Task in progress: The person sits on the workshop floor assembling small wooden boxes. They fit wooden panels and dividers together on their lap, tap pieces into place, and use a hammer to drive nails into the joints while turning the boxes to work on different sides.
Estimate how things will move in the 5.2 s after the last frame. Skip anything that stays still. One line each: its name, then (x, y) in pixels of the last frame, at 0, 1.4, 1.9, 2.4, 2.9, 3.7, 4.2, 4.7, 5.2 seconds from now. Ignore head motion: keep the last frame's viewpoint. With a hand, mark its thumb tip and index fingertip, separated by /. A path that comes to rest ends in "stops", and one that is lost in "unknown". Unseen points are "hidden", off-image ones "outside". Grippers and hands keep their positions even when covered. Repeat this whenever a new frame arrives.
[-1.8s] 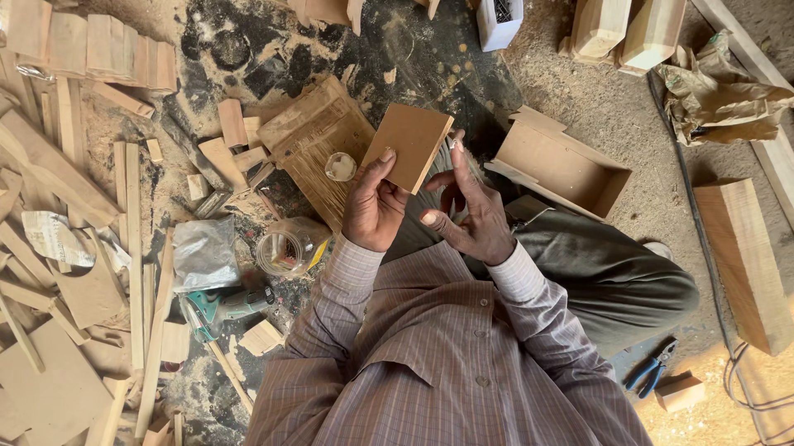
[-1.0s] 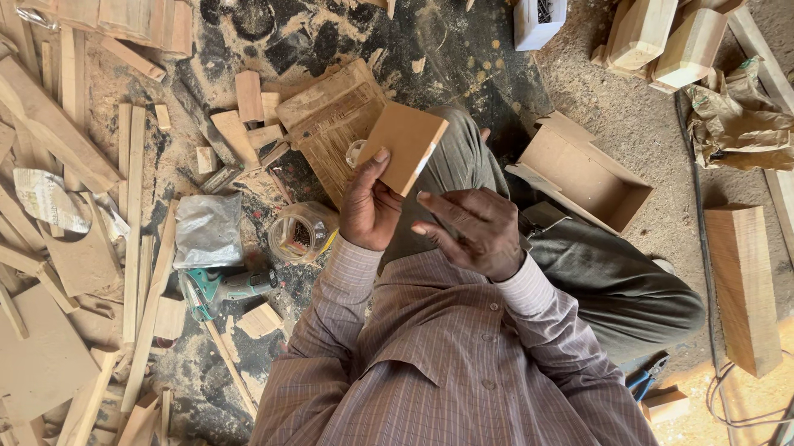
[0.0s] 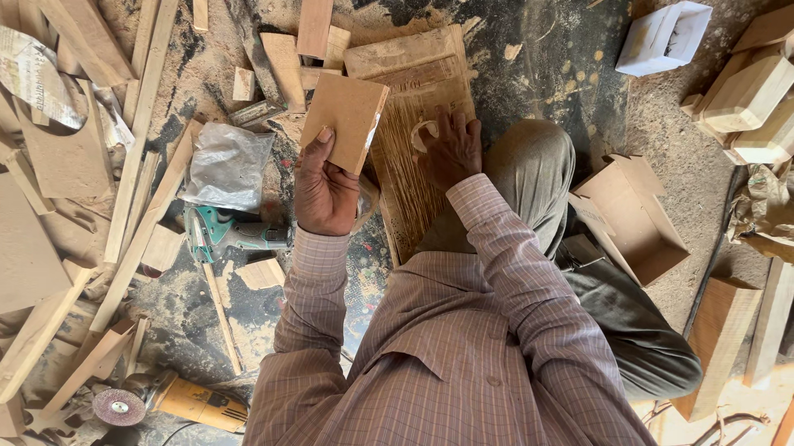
small rectangular wooden panel: (345, 121) (399, 146) (394, 145) (453, 157) (467, 166) (472, 168) (460, 195) (455, 208) (461, 219)
left hand: (320, 141)/(323, 122) (369, 159)/(377, 147) (367, 158)/(378, 147) (419, 169)/(427, 156) (431, 176)/(439, 165) (439, 179)/(450, 164) (434, 193)/(457, 172) (435, 208)/(457, 182) (441, 216)/(474, 197)
right hand: (420, 160)/(427, 133) (443, 186)/(455, 141) (460, 207)/(460, 162) (487, 209)/(521, 167) (486, 221)/(529, 182) (467, 262)/(497, 228) (491, 281)/(542, 210) (482, 254)/(527, 179) (484, 273)/(522, 243)

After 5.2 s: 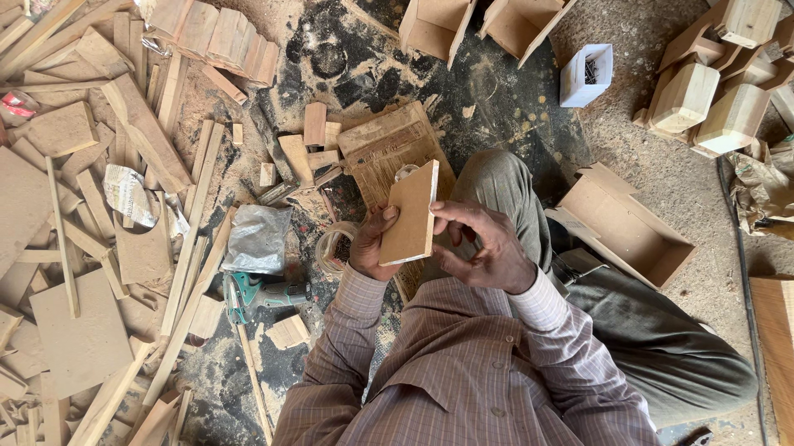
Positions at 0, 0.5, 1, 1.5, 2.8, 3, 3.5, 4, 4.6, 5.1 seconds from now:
small rectangular wooden panel: (411, 214) (414, 213) (415, 214) (416, 213) (428, 208) (434, 196) (441, 197) (444, 189) (543, 197) (610, 208)
left hand: (390, 211)/(421, 197) (389, 212)/(420, 203) (392, 207)/(414, 194) (392, 210)/(416, 196) (406, 206)/(423, 191) (407, 202)/(419, 188) (411, 200)/(421, 192) (414, 195)/(421, 185) (539, 194)/(521, 205) (620, 201)/(601, 198)
right hand: (434, 252)/(437, 205) (430, 263)/(438, 210) (435, 256)/(440, 232) (427, 282)/(438, 217) (444, 278)/(461, 231) (450, 258)/(453, 248) (473, 219)/(487, 201) (465, 247)/(464, 239) (572, 251)/(638, 235) (583, 244)/(653, 239)

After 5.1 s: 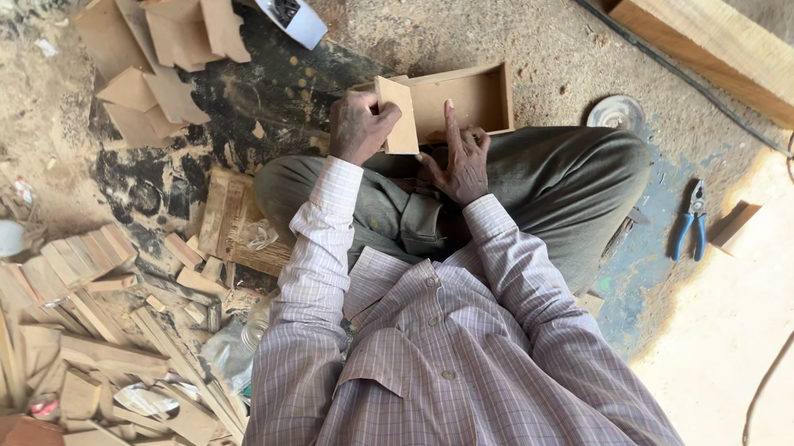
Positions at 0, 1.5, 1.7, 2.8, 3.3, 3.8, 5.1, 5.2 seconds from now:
small rectangular wooden panel: (397, 114) (406, 107) (407, 108) (411, 103) (410, 102) (410, 100) (414, 106) (414, 107)
left hand: (393, 104)/(384, 112) (410, 98)/(399, 112) (412, 99)/(399, 114) (419, 97)/(405, 103) (403, 73)/(413, 65) (397, 74)/(411, 67) (401, 73)/(410, 70) (404, 71)/(412, 70)
right hand: (416, 157)/(454, 102) (425, 144)/(463, 98) (425, 144)/(461, 98) (426, 143)/(461, 96) (407, 139)/(450, 88) (407, 134)/(437, 82) (423, 149)/(445, 102) (421, 148)/(442, 103)

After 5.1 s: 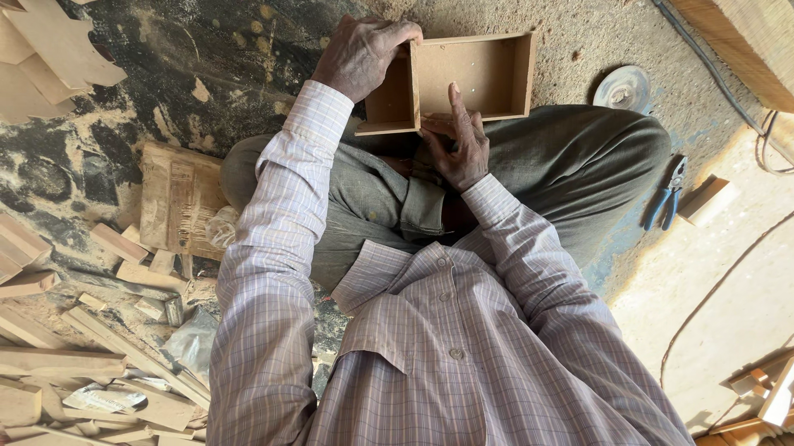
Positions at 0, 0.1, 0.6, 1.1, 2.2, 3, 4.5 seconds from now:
left hand: (398, 39)/(411, 38) (402, 38)/(413, 38) (399, 39)/(411, 39) (392, 45)/(410, 38) (386, 48)/(410, 47) (376, 56)/(357, 40) (395, 63)/(377, 106)
right hand: (422, 133)/(455, 85) (420, 132)/(452, 86) (421, 130)/(432, 100) (418, 134)/(451, 88) (396, 113)/(432, 54) (406, 112)/(422, 62) (404, 113)/(422, 52)

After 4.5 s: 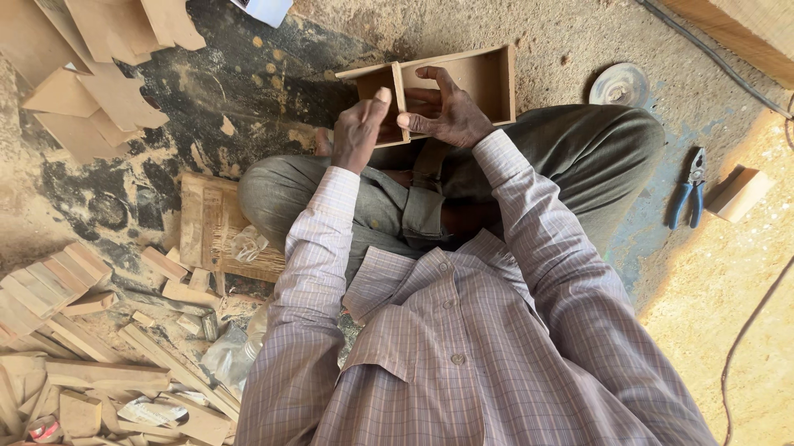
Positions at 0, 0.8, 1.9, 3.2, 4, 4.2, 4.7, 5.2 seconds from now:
small rectangular wooden panel: (401, 102) (398, 104) (399, 105) (389, 112) (365, 122) (363, 122) (362, 122) (364, 103)
open wooden box with shaped sides: (432, 94) (429, 83) (420, 61) (407, 67) (385, 89) (383, 90) (380, 89) (379, 75)
left hand: (387, 76)/(379, 119) (350, 58)/(356, 69) (371, 75)/(371, 84) (361, 89)/(343, 78) (320, 79)/(312, 80) (315, 78)/(306, 81) (306, 71)/(287, 73) (305, 77)/(286, 68)
right hand: (398, 119)/(413, 65) (489, 24)/outside (480, 32)/outside (468, 80)/outside (449, 107)/(495, 20) (442, 112)/(491, 20) (464, 116)/(508, 17) outside

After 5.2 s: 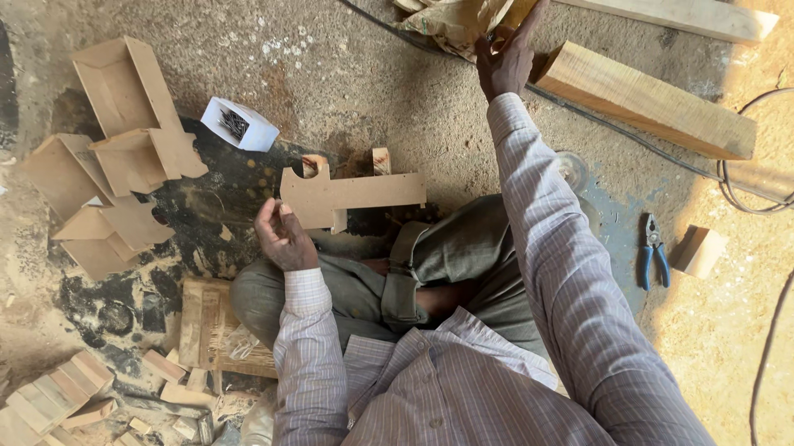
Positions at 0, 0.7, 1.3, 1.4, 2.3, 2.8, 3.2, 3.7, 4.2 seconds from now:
small round glue cup: (242, 343) (242, 343) (242, 343) (242, 343) (242, 343) (242, 343) (264, 339) (243, 364) (232, 388)
bunch of small nails: hidden hidden hidden hidden (411, 122) (216, 309) (243, 289) (244, 291) (240, 280)
left hand: (284, 199)/(269, 191) (290, 193)/(267, 187) (293, 193)/(271, 186) (294, 193)/(271, 186) (333, 263)/(316, 252) (265, 333)/(207, 351) (288, 328)/(254, 333) (282, 330)/(248, 343) (239, 322)/(227, 325)
right hand: (471, 16)/outside (496, 16)/outside outside outside (416, 118)/(422, 58) (219, 295)/(165, 280) (237, 283)/(186, 264) (231, 282)/(185, 254) (225, 279)/(189, 245)

